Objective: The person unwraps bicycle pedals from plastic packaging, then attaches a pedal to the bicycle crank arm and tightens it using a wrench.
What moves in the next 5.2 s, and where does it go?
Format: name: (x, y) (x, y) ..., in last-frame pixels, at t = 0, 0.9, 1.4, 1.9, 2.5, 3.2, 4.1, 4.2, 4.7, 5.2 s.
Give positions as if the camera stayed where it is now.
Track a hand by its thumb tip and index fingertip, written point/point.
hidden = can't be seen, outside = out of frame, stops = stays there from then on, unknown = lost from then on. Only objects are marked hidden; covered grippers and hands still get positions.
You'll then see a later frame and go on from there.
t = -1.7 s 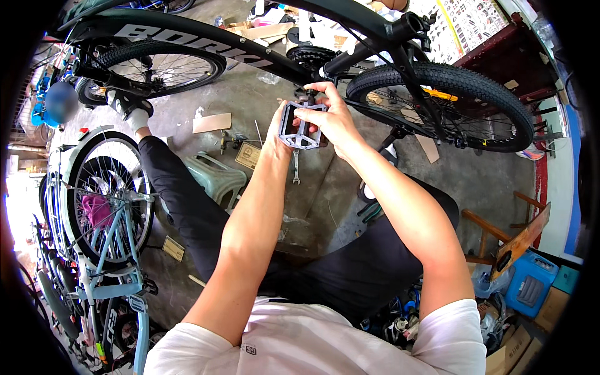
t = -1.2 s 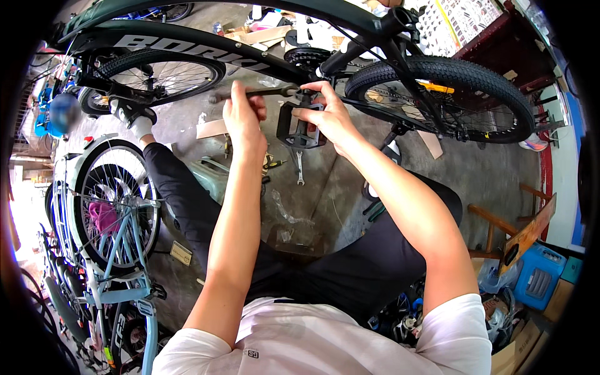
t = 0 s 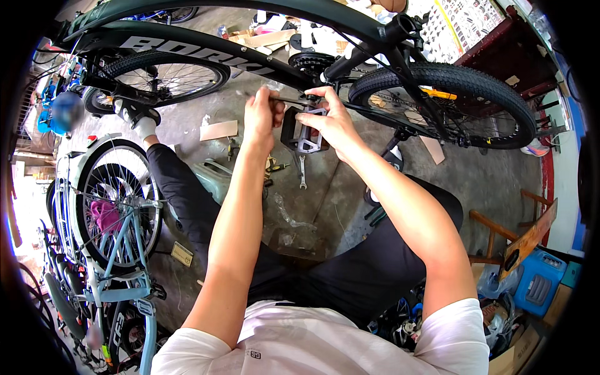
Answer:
dark metal wrench: (279, 98) (278, 96) (337, 94) (302, 95) (267, 98) (303, 84) (285, 93) (284, 94) (274, 99) (310, 86)
left hand: (275, 90)/(286, 99) (272, 83)/(274, 92) (348, 105)/(335, 96) (275, 104)/(288, 106) (248, 89)/(261, 98) (319, 84)/(303, 87) (292, 111)/(308, 108) (273, 116)/(290, 112) (269, 81)/(273, 95) (323, 86)/(305, 88)
right hand: (299, 119)/(309, 97) (298, 118)/(308, 96) (314, 103)/(314, 102) (297, 117)/(307, 98) (299, 116)/(309, 96) (300, 110)/(311, 95) (300, 116)/(309, 95) (298, 115)/(309, 94) (298, 115)/(307, 95) (303, 105)/(312, 94)

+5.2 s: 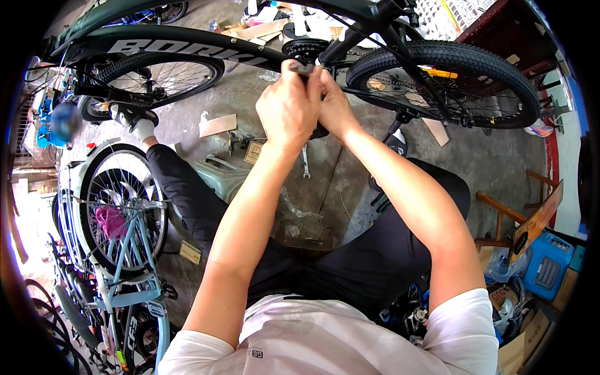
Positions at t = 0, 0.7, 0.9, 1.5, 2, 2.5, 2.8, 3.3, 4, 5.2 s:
dark metal wrench: (304, 71) (276, 99) (271, 105) (283, 79) (339, 80) (320, 151) (268, 131) (289, 84) (278, 65) (279, 74)
left hand: (318, 71)/(299, 74) (285, 96)/(303, 95) (252, 101)/(271, 102) (302, 71)/(288, 79) (336, 83)/(320, 80) (308, 140)/(317, 146) (259, 116)/(272, 124) (308, 75)/(290, 85) (289, 70)/(286, 77) (289, 62)/(279, 78)
right hand: (299, 93)/(308, 80) (297, 102)/(305, 81) (293, 101)/(304, 82) (297, 101)/(305, 81) (307, 95)/(311, 85) (292, 101)/(304, 82) stops

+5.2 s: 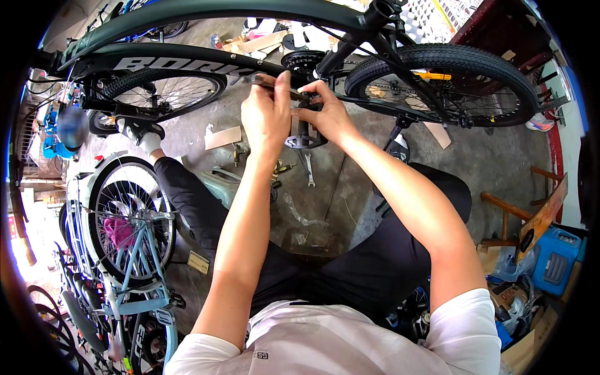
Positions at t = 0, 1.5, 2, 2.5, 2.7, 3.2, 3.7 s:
dark metal wrench: (278, 86) hidden (275, 114) (279, 92) (296, 88) (308, 81) (274, 102)
left hand: (287, 75)/(279, 91) (283, 101)/(293, 102) (256, 108)/(273, 112) (276, 80)/(274, 88) (311, 85)/(294, 89) (316, 85)/(299, 85) (260, 90)/(273, 99)
right hand: (294, 114)/(305, 94) (290, 114)/(298, 93) (292, 113)/(300, 94) (292, 112)/(303, 93) (293, 109)/(305, 90) (299, 100)/(304, 90) (293, 113)/(302, 94)

